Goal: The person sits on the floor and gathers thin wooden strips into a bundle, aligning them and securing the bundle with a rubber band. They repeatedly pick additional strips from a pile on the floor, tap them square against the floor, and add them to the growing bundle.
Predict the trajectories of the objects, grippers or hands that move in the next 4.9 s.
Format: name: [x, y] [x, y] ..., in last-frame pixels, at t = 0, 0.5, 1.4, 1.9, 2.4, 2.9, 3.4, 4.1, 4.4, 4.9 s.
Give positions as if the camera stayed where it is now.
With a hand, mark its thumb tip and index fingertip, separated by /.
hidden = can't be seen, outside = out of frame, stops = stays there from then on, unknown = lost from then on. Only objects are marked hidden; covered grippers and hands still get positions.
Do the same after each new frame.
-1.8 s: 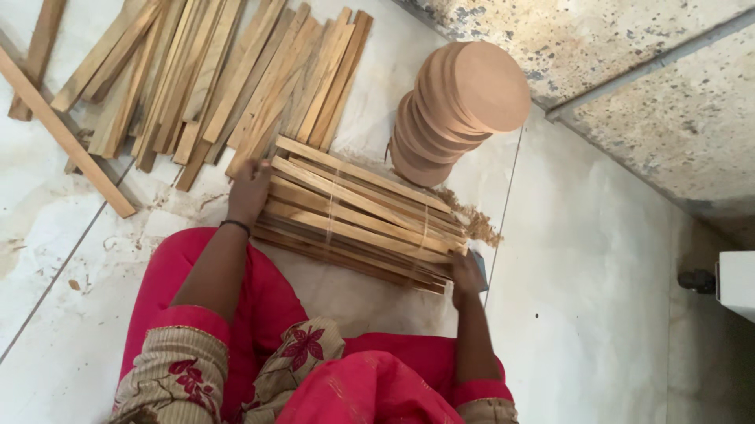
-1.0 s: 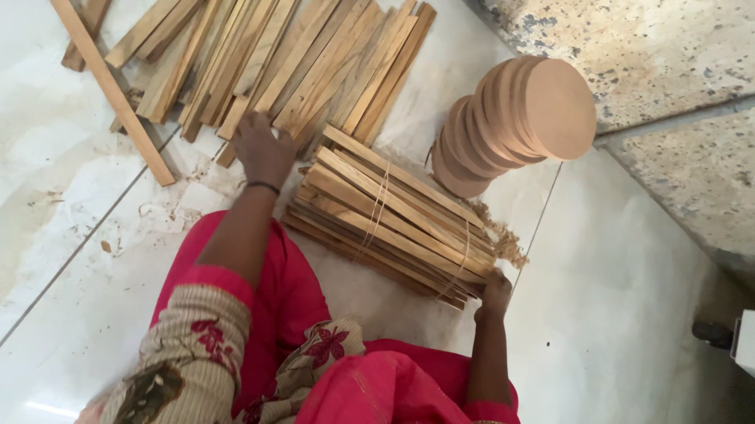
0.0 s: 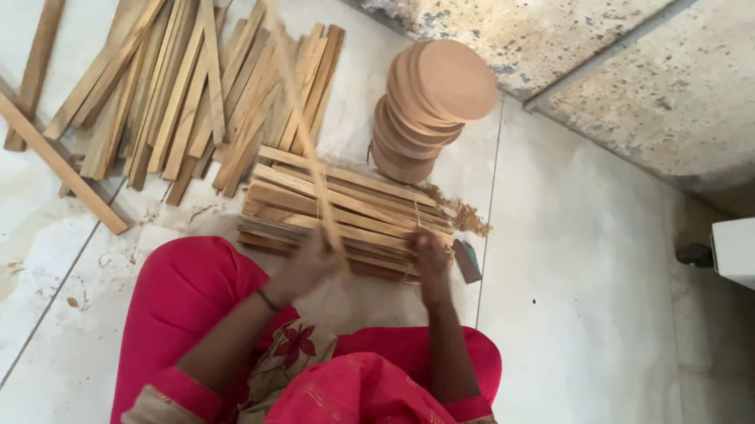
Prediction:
banded bundle of wooden strips: [346, 217] [346, 217] [344, 219] [339, 219] [342, 214] [342, 214] [342, 214] [339, 216] [341, 218] [340, 231]
thin wooden strip: [304, 135] [485, 196] [403, 221] hidden hidden hidden hidden hidden hidden hidden
thin wooden strip: [214, 68] [214, 68] [214, 68] [214, 68] [206, 74] [412, 165] [517, 281] [413, 221] hidden hidden
left hand: [346, 253]/[340, 238] [406, 274]/[404, 259] [378, 221]/[379, 214] [201, 166]/[195, 164] [215, 141]/[199, 139] [346, 272]/[347, 266] [417, 217]/[410, 219] [405, 217]/[401, 207] [264, 195]/[265, 190] [201, 174]/[171, 166]
right hand: [425, 234]/[413, 227] [491, 277]/[501, 264] [443, 235]/[432, 218] [420, 218]/[415, 205] [460, 242]/[466, 230] [421, 235]/[415, 219] [524, 310]/[530, 294] [432, 240]/[424, 223] [410, 226]/[416, 208] [437, 234]/[451, 230]

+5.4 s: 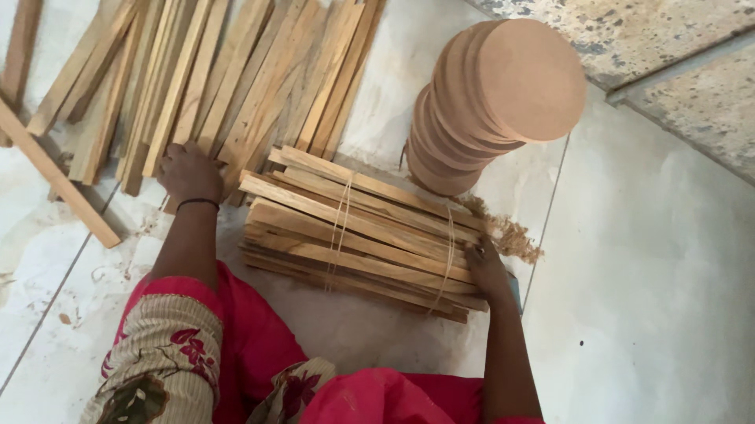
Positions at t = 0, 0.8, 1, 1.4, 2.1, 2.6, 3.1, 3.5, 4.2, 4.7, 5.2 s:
thin wooden strip: [234, 68] [254, 70] [259, 72] [265, 82] [228, 126] [647, 166] [529, 334] [479, 264] hidden hidden hidden
thin wooden strip: [199, 77] [199, 77] [199, 77] [199, 77] [199, 77] [199, 77] [199, 77] [199, 77] [199, 77] [201, 69] [414, 153]
left hand: [219, 154]/[191, 143] [250, 137]/[264, 143] [257, 143]/[275, 142] [274, 142]/[292, 141] [256, 252]/[273, 248] [430, 316]/[427, 309] [447, 238]/[446, 220] [453, 242]/[448, 227] [193, 176]/[195, 173] [221, 165]/[198, 151] [363, 271]/[358, 255]
right hand: [466, 244]/[483, 233] [501, 239]/[480, 242] [505, 243]/[482, 243] [502, 243]/[484, 247] [489, 246]/[478, 235] [541, 284]/[558, 264] [545, 384]/[551, 360] [523, 295]/[511, 274] [452, 240]/[447, 230] [500, 250]/[503, 240] [436, 257]/[426, 240]

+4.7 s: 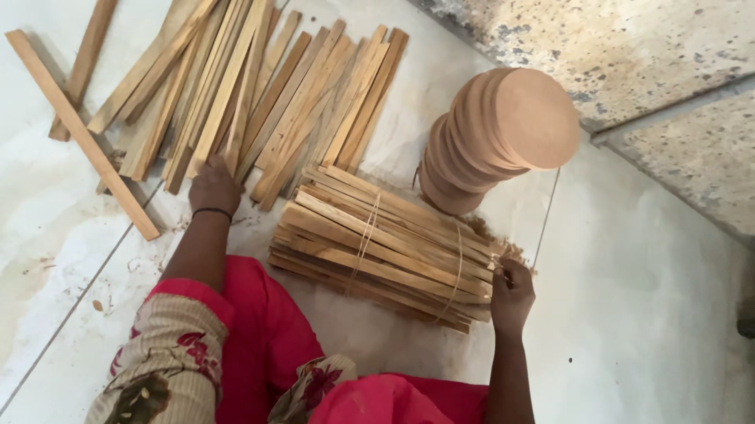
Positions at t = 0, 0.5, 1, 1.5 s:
thin wooden strip: [247, 88] [435, 176] [586, 284] [494, 299]
left hand: [246, 176]/[225, 161] [374, 282]/[369, 267] [455, 271]/[447, 251] [459, 268]/[454, 254]
right hand: [499, 271]/[502, 262] [445, 272]/[435, 256] [582, 368]/[593, 349] [527, 329]/[518, 312]

